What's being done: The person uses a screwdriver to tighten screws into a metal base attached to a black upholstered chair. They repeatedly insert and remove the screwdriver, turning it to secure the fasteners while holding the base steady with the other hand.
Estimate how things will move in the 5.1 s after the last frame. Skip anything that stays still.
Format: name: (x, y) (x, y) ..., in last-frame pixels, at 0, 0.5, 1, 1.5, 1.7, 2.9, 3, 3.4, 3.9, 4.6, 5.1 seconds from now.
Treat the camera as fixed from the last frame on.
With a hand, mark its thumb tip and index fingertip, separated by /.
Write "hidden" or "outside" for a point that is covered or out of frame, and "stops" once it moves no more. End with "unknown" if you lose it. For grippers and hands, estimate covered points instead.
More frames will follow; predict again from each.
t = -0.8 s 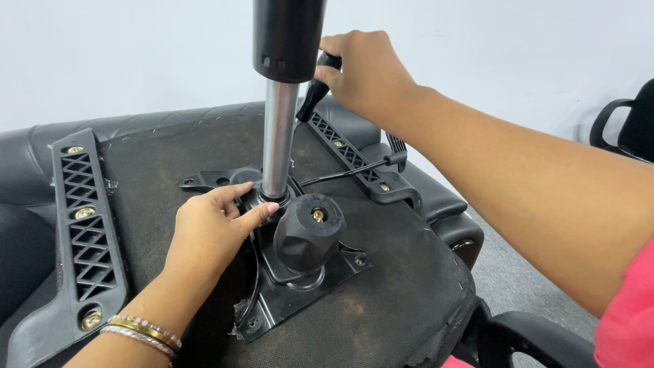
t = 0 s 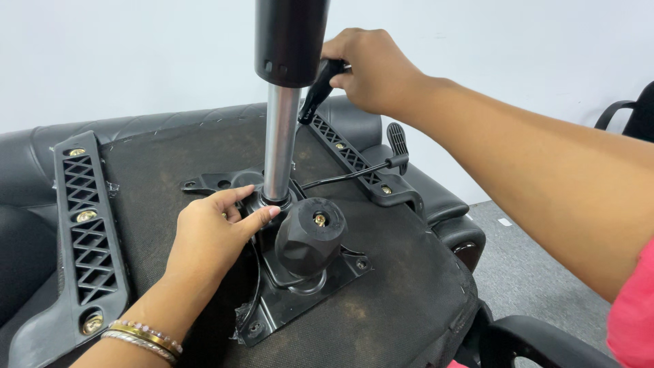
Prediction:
right hand: (334, 81)/(313, 52) (320, 75)/(318, 63) (317, 71)/(297, 63) (315, 56)/(322, 56) (320, 59)/(328, 67) (315, 55)/(313, 57) (320, 54)/(314, 57) (309, 56)/(296, 58) (332, 74)/(337, 65) (318, 98)/(316, 75) (311, 100)/(294, 84)

